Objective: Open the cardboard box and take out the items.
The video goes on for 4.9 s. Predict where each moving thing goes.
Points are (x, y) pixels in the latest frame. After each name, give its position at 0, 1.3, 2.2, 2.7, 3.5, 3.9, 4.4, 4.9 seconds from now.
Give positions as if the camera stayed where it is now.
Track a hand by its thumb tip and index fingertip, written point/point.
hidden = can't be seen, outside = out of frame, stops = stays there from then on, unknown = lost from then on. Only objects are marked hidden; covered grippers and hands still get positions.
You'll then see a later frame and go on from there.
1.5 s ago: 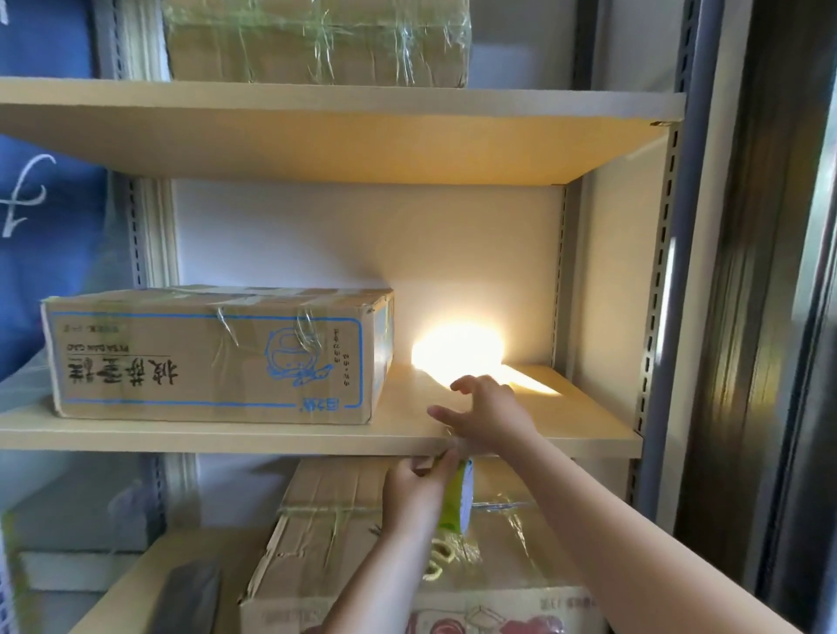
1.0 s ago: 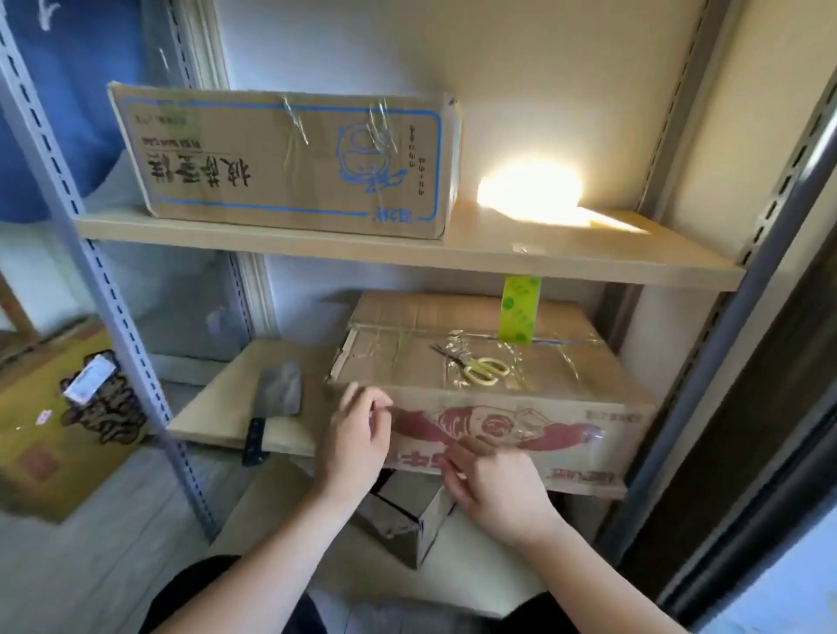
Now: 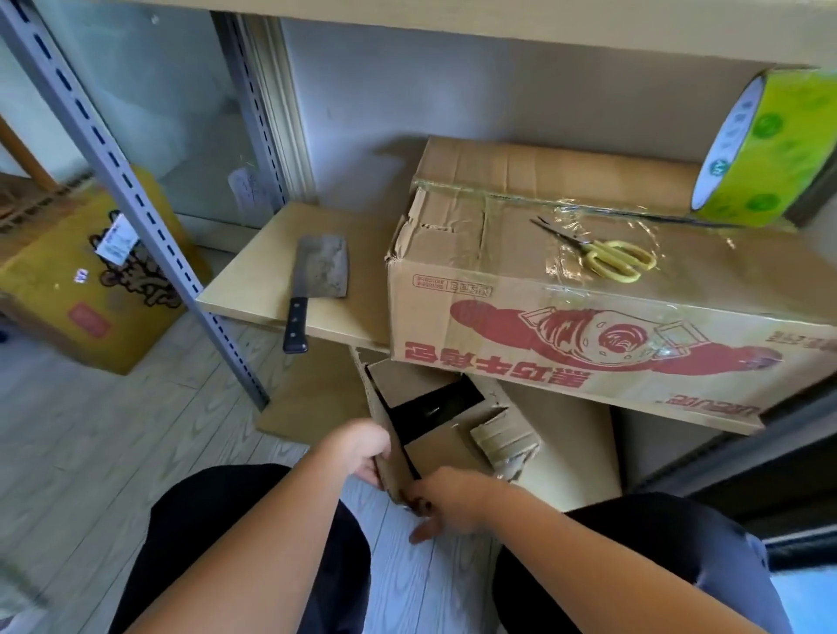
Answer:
yellow-green tape roll: (765, 146) (765, 146) (765, 146) (765, 146) (777, 159) (785, 137) outside outside
small brown cardboard box: (445, 425) (449, 458) (454, 475) (471, 485) (560, 451) stops
left hand: (377, 461)/(388, 462) (523, 444)/(514, 492) (494, 491)/(480, 503) (515, 500)/(513, 525) outside outside outside outside
right hand: (415, 531)/(424, 506) (486, 518)/(476, 511) (481, 545)/(496, 528) (517, 532)/(524, 525) outside outside outside outside

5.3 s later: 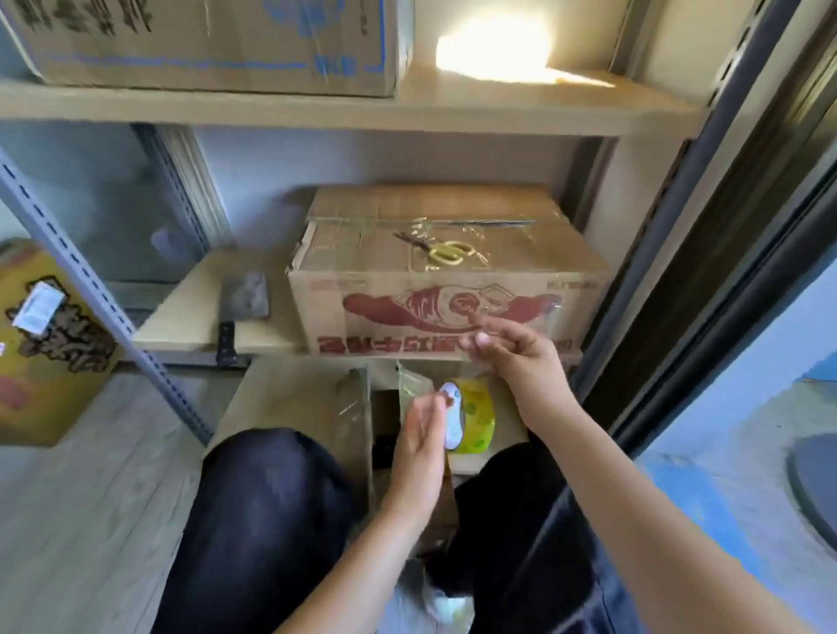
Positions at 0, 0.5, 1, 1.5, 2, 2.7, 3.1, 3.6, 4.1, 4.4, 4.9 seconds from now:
yellow-green tape roll: (467, 416) (474, 446) (469, 475) (444, 500) (441, 500) (438, 487) (439, 481) (439, 479) (434, 481) (472, 486) (475, 491)
small brown cardboard box: (392, 457) (386, 452) (377, 448) (377, 468) (373, 467) (378, 467) (379, 468) (380, 463) (383, 461) stops
left hand: (441, 398)/(450, 404) (429, 458)/(412, 478) (416, 452)/(409, 469) (398, 486)/(412, 476) (404, 479)/(409, 483) (392, 473)/(393, 477) (408, 483)/(418, 489) (398, 467)/(384, 465) (400, 471)/(411, 494) (397, 467)/(402, 481) (419, 466)/(402, 481)
right hand: (479, 340)/(475, 323) (453, 410)/(444, 401) (435, 464)/(425, 457) (402, 476)/(394, 482) (387, 475)/(366, 471) (414, 465)/(439, 481) (411, 467)/(436, 475) (411, 465)/(432, 470) (420, 469)/(429, 484) (443, 473)/(477, 484) (442, 461)/(468, 479)

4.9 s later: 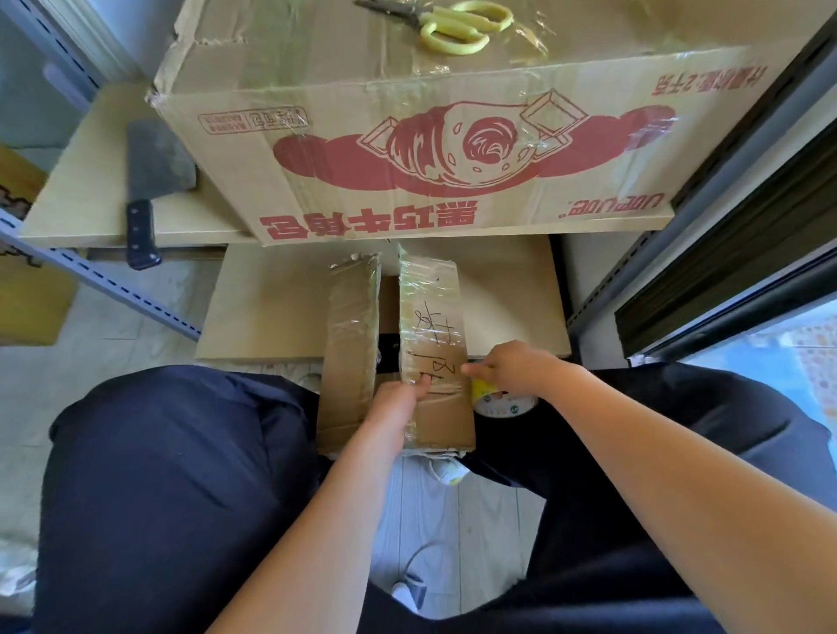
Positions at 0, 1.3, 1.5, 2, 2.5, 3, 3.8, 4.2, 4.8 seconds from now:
yellow-green tape roll: (501, 393) (501, 402) (502, 404) (502, 404) (498, 386) (507, 380) (507, 380) (530, 352) (549, 313)
small brown cardboard box: (396, 356) (398, 364) (403, 340) stops
yellow-handled scissors: (445, 22) (445, 22) (445, 22) (480, 86) (488, 433) (461, 422) (467, 410) (470, 416) (684, 80)
left hand: (431, 372)/(412, 384) (435, 331)/(402, 306) (421, 252)/(431, 229) (428, 287)/(447, 281) (495, 383)/(496, 371) (498, 382)/(502, 377) (495, 380)/(503, 382) (515, 364)/(524, 362) (515, 331)/(524, 326)
right hand: (460, 366)/(493, 382) (460, 316)/(457, 301) (479, 102)/(470, 114) (487, 114)/(524, 130) (474, 431)/(479, 458) (447, 403)/(455, 451) (465, 397)/(461, 432) (472, 410)/(472, 435) (701, 91)/(702, 121)

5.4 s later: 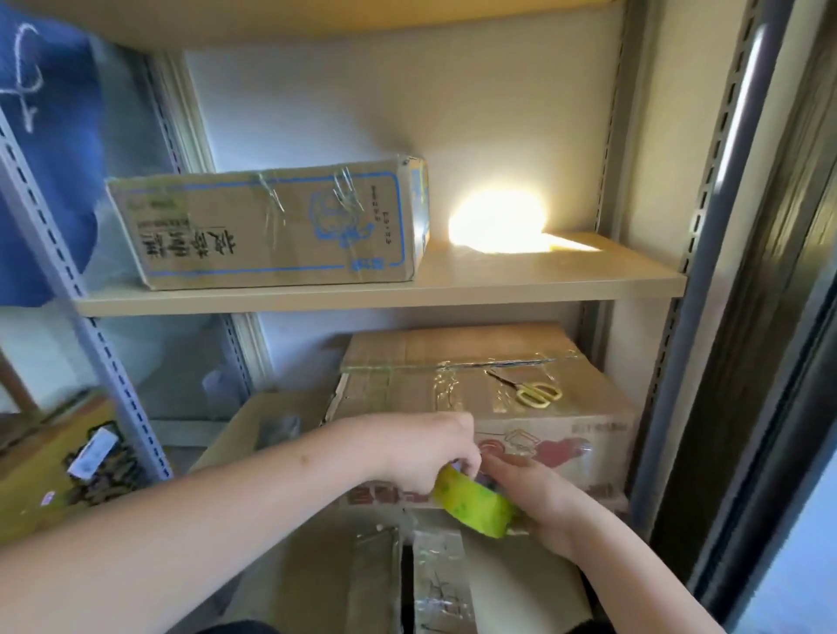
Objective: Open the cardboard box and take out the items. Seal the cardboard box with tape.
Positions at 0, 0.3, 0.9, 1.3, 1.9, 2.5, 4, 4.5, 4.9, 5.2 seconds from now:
yellow-green tape roll: (473, 501) (460, 461) (463, 327) (461, 335) stops
small brown cardboard box: (409, 582) (409, 582) (409, 582) (409, 582) (409, 582) (409, 582) outside outside outside outside
left hand: (430, 464)/(464, 478) (413, 393)/(422, 403) (450, 248)/(454, 254) (456, 262)/(455, 258) (475, 226)/(472, 239) (372, 441)/(386, 442) (490, 619)/outside outside (481, 616)/(476, 619) (481, 450)/(493, 452)
right hand: (469, 454)/(459, 460) (481, 459)/(473, 453) (486, 359)/(465, 354) (481, 361)/(459, 366) (504, 350)/(500, 363) (511, 547)/(510, 574) outside outside outside (569, 474)/(566, 494)

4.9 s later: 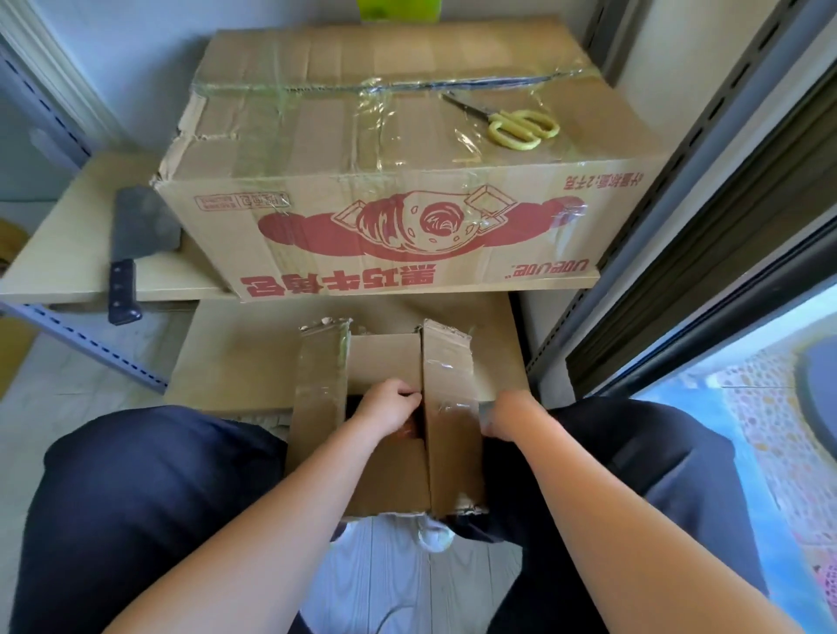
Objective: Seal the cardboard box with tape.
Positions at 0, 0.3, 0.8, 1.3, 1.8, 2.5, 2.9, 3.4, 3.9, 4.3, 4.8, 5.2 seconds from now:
yellow-green tape roll: (399, 9) (399, 9) outside outside outside (442, 428) (460, 431) (451, 398) (446, 410) (492, 416) (480, 417) (477, 419)
small brown cardboard box: (386, 421) (378, 433) (378, 433) (378, 433) (378, 433) (378, 433) (378, 433) (378, 433) (378, 433) (374, 411) stops
left hand: (423, 390)/(418, 391) (430, 219)/(447, 221) outside outside unknown
right hand: (486, 417)/(491, 409) (556, 248)/(546, 275) outside outside outside (492, 386)/(478, 400) (462, 397)/(457, 400) (453, 405)/(512, 350) (448, 420)/(453, 433) (463, 417)/(497, 411) (456, 424)/(477, 412) (461, 425)/(490, 415)

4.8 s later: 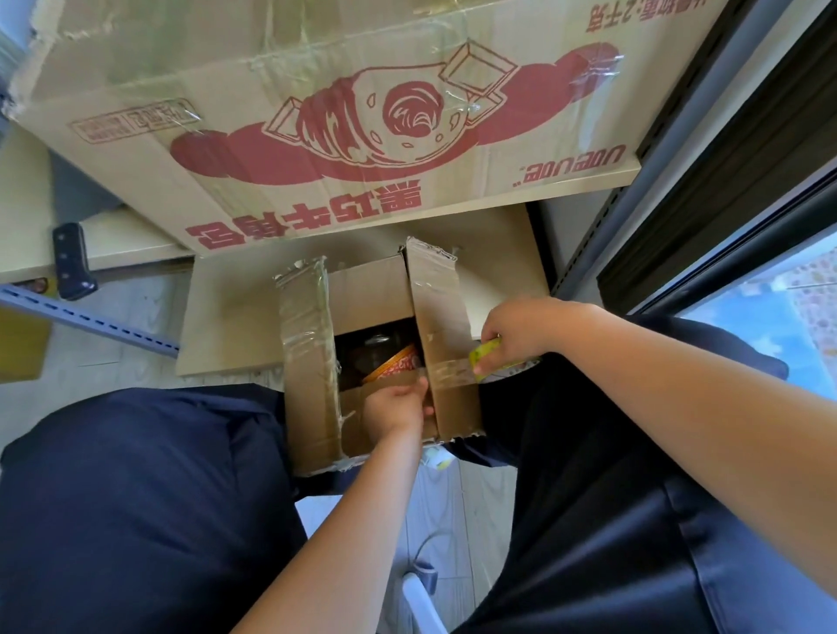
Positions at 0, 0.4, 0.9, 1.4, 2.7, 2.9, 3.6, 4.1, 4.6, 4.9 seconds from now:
yellow-green tape roll: (497, 357) (495, 359) (502, 350) (480, 336) (473, 316) (474, 316) (472, 329) (468, 321) (451, 336) (459, 338)
small brown cardboard box: (379, 359) (379, 358) (373, 348) (368, 346) (362, 353) (365, 353) (384, 350) (387, 340) (395, 355) (395, 355)
yellow-handled scissors: outside outside outside outside outside outside outside outside (486, 228) (455, 442)
left hand: (422, 375)/(425, 393) (430, 364)/(430, 371) (417, 353)/(415, 375) (393, 360)/(385, 356) (451, 306)/(409, 318) (454, 308)/(418, 317) (443, 324)/(449, 357) (423, 331)/(400, 294) (416, 351)/(408, 344) (431, 359)/(421, 345)
right hand: (469, 369)/(493, 353) (476, 369)/(507, 355) (475, 349)/(511, 348) (448, 331)/(493, 330) (456, 311)/(417, 283) (450, 315)/(428, 279) (479, 317)/(444, 311) outside (493, 268)/(519, 266) (440, 439)/(472, 460)

